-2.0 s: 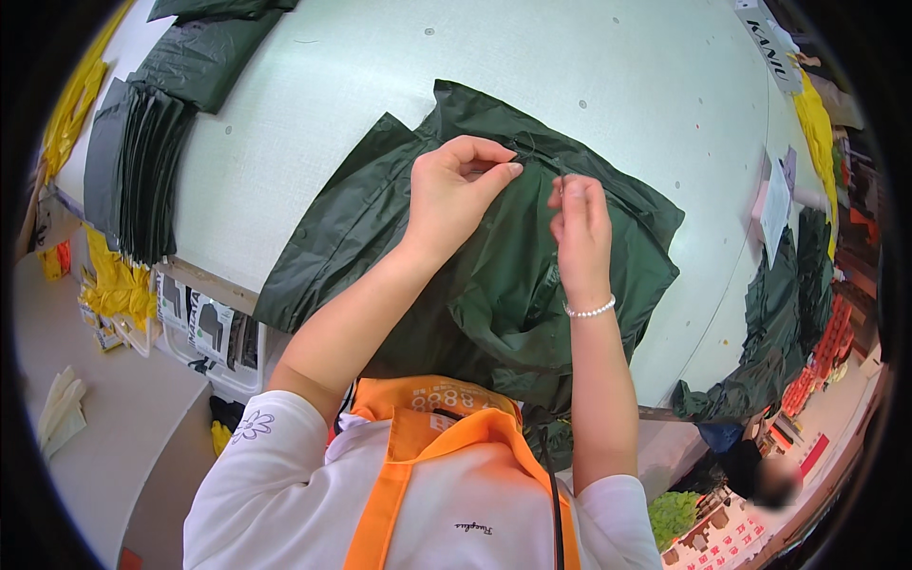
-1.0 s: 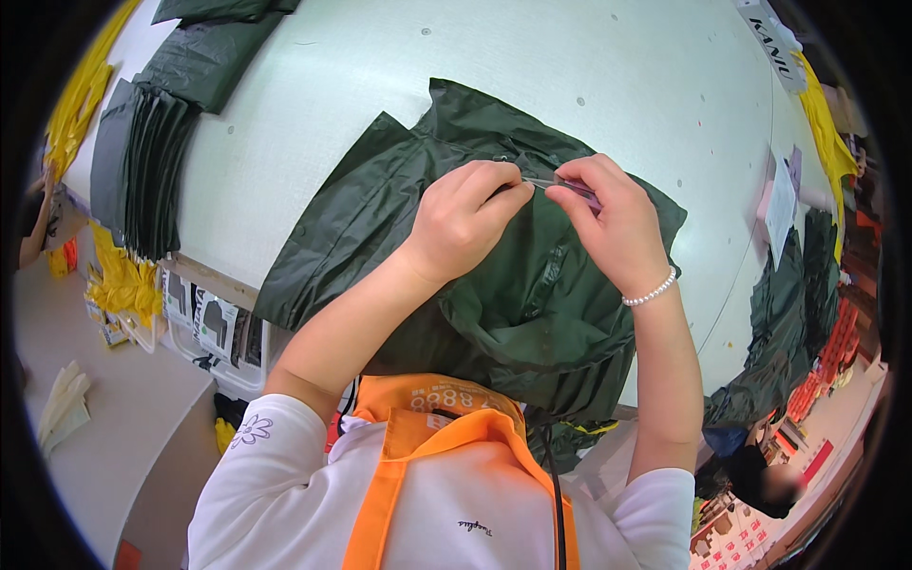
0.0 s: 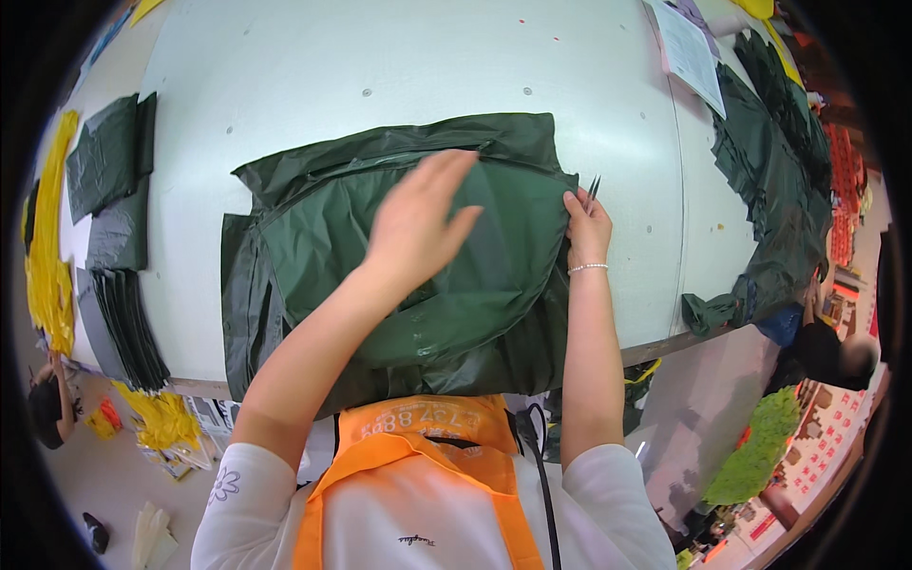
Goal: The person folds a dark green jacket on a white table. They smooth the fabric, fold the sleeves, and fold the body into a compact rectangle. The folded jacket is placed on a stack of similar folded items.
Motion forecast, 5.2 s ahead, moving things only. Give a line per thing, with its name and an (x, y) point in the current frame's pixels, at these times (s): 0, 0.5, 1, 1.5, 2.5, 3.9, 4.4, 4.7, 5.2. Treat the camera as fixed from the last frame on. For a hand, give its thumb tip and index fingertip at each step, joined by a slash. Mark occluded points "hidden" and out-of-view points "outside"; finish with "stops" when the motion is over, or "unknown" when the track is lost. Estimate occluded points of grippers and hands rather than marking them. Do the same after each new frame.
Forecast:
dark green jacket: (406, 278) (433, 253) (439, 248) (439, 252) (386, 317) (386, 287) (382, 268) (392, 275) (391, 270)
pink thread snips: (591, 195) (581, 180) (569, 172) (625, 186) (644, 235) (644, 235) (644, 235) (645, 224) (563, 160)
left hand: (467, 208)/(465, 154) (541, 164)/(533, 162) (542, 165)/(536, 164) (434, 173)/(425, 146) (302, 278)/(268, 274) (273, 263)/(267, 257) (434, 266)/(436, 250) (419, 245)/(415, 233) (358, 167)/(352, 167)
right hand: (566, 194)/(566, 192) (569, 185)/(575, 179) (558, 174)/(563, 173) (616, 193)/(623, 189) (531, 256)/(541, 260) (513, 219)/(530, 194) (465, 293)/(449, 283) (629, 221)/(646, 209) (562, 178)/(558, 158)

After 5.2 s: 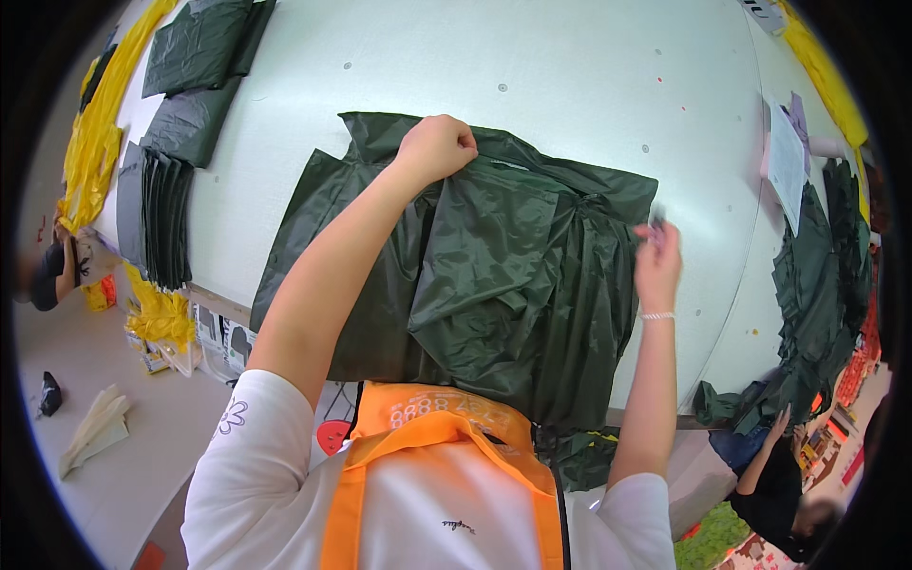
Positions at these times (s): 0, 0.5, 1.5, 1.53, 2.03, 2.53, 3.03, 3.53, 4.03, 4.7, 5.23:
dark green jacket: (463, 264) (454, 254) (455, 247) (455, 247) (463, 278) (464, 285) (454, 273) (459, 276) stops
pink thread snips: (657, 228) (498, 153) (576, 147) (606, 157) (696, 296) stops
left hand: (471, 154)/(464, 151) (469, 141)/(470, 139) (407, 267)/(401, 265) (387, 311)/(382, 310) (428, 309)/(450, 272) (470, 233)/(487, 252) (457, 309)/(471, 290) (462, 309)/(474, 290) (477, 300)/(487, 279) (479, 268)/(490, 254) (484, 237)/(490, 221)
right hand: (648, 242)/(651, 223) (497, 157)/(506, 156) (580, 157)/(582, 153) (606, 164)/(608, 159) (587, 305)/(590, 269) (506, 289)/(514, 286) (503, 282)/(509, 249) (491, 296)/(500, 277) (493, 271)/(506, 263) (510, 247)/(513, 242) (510, 225)/(515, 213)

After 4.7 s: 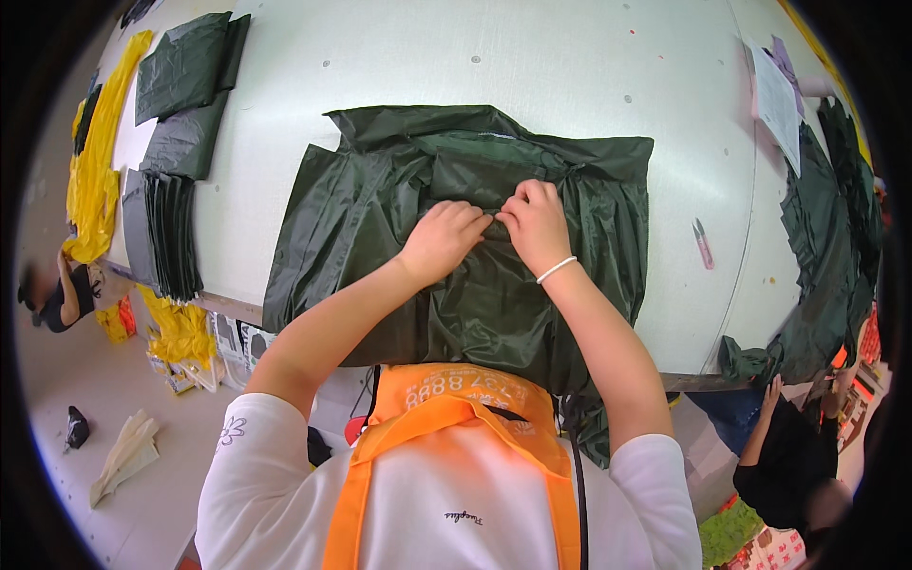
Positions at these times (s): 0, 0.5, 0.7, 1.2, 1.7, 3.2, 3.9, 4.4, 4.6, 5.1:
dark green jacket: (463, 242) (462, 241) (466, 240) (465, 236) (474, 232) (476, 233) (495, 236) (488, 244) (489, 240) (502, 234)
pink thread snips: (703, 244) (703, 244) (703, 244) (703, 244) (703, 244) (703, 244) (703, 244) (701, 256) (707, 249) (615, 131)
left hand: (478, 237)/(487, 222) (479, 207)/(483, 189) (481, 175)/(483, 162) (483, 125)/(478, 112) (489, 112)/(476, 103) (583, 148)/(568, 137) (435, 121)/(429, 124) (355, 139)/(329, 131) (359, 145)/(346, 152) (563, 137)/(569, 104)
right hand: (505, 212)/(508, 206) (503, 191)/(507, 179) (504, 189)/(502, 169) (510, 172)/(509, 153) (515, 167)/(510, 151) (589, 142)/(595, 126) (622, 150)/(622, 149) (698, 261)/(704, 255) (706, 252)/(708, 252) (596, 141)/(604, 145)

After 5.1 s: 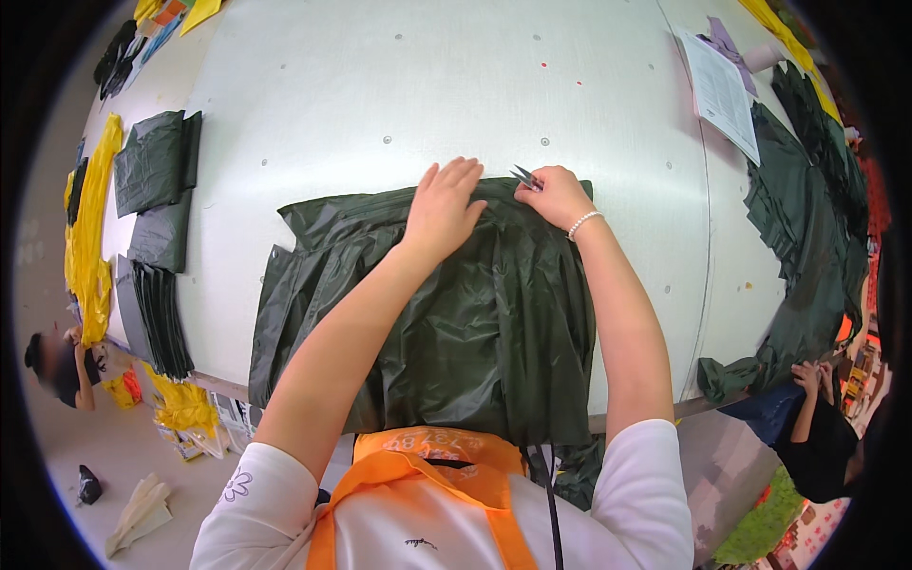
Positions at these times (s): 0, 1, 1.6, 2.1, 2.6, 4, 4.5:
dark green jacket: (435, 306) (441, 300) (442, 300) (446, 302) (447, 300) (362, 329) (324, 343)
pink thread snips: (530, 181) (546, 186) (554, 171) (544, 195) (541, 192) (321, 245) (238, 270)
left hand: (478, 200)/(478, 165) (497, 211)/(486, 181) (515, 197)/(510, 184) (514, 184)/(509, 183) (520, 179)/(514, 178) (278, 259)/(289, 252) (269, 261)/(273, 252)
right hand: (518, 193)/(529, 195) (521, 189)/(523, 193) (526, 181)/(529, 185) (535, 200)/(547, 198) (533, 201)/(541, 199) (331, 243)/(339, 227) (273, 260)/(281, 235)

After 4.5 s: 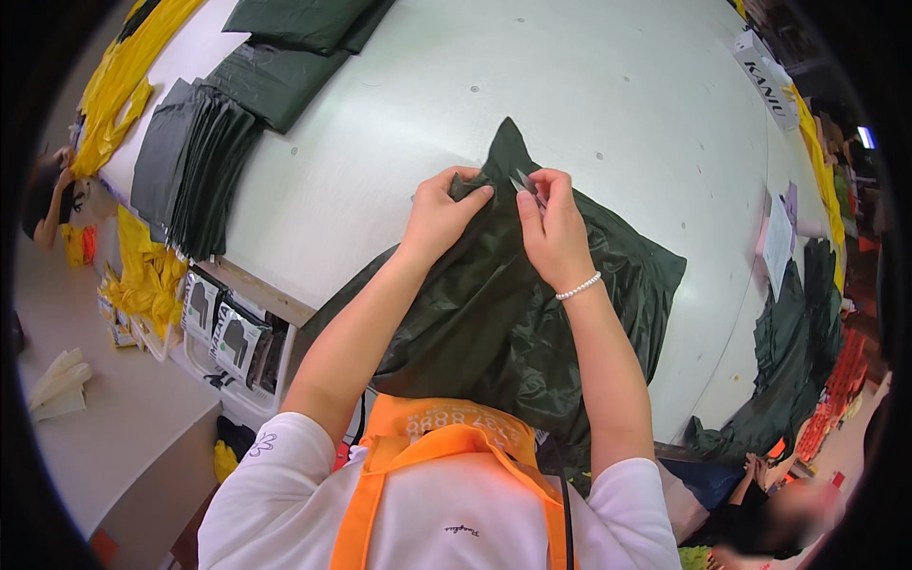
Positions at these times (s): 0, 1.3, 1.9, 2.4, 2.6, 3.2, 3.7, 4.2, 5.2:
dark green jacket: (506, 299) (488, 301) (489, 302) (492, 313) (490, 315) (520, 298) (574, 312) (637, 334) (641, 329)
pink thread snips: (530, 191) (497, 170) (506, 142) (515, 174) (509, 176) (646, 212) (677, 296) (729, 327) (731, 329)
left hand: (489, 190)/(485, 182) (482, 176)/(485, 175) (490, 179)/(489, 175) (493, 185)/(482, 178) (494, 185)/(483, 178) (449, 172)/(430, 152) (662, 276)/(689, 249) (670, 297)/(683, 295) (660, 293)/(672, 295)
right hand: (518, 197)/(536, 181) (514, 182)/(515, 161) (509, 155)/(513, 136) (523, 184)/(530, 178) (517, 184)/(524, 176) (628, 206)/(634, 200) (648, 287)/(657, 286) (679, 315)/(670, 304) (678, 316)/(673, 313)

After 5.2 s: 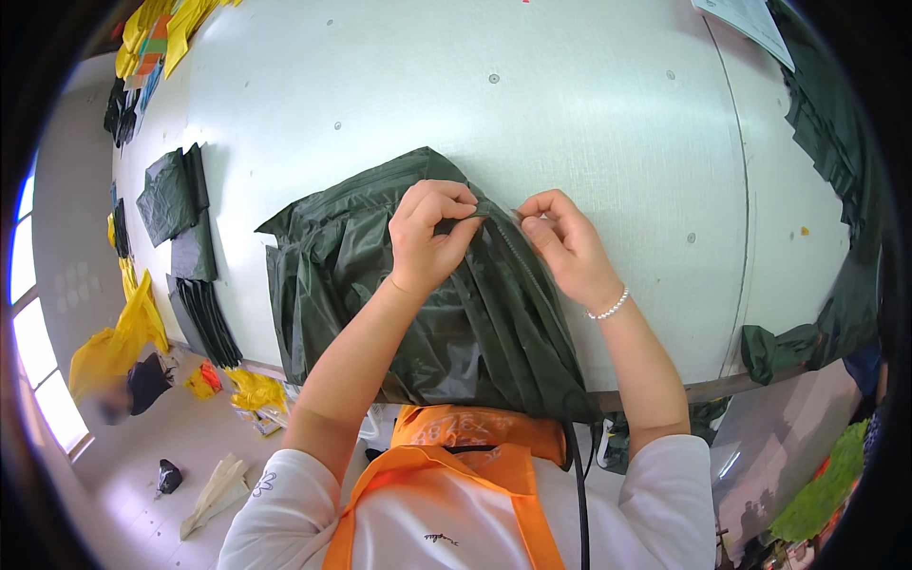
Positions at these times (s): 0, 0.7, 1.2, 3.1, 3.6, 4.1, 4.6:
dark green jacket: (425, 292) (423, 294) (420, 295) (424, 287) (381, 324) (372, 559) outside
pink thread snips: (530, 219) (526, 204) (538, 200) (692, 171) (696, 195) stops
left hand: (469, 212)/(461, 211) (468, 213)/(459, 211) (471, 210)/(456, 208) (451, 230)/(409, 203) (470, 292)/(469, 266) outside outside
right hand: (524, 222)/(523, 219) (520, 207)/(521, 209) (515, 205)/(520, 206) (681, 166)/(696, 162) (501, 307)/(491, 306) (446, 436)/(452, 432) (557, 561)/(572, 569)

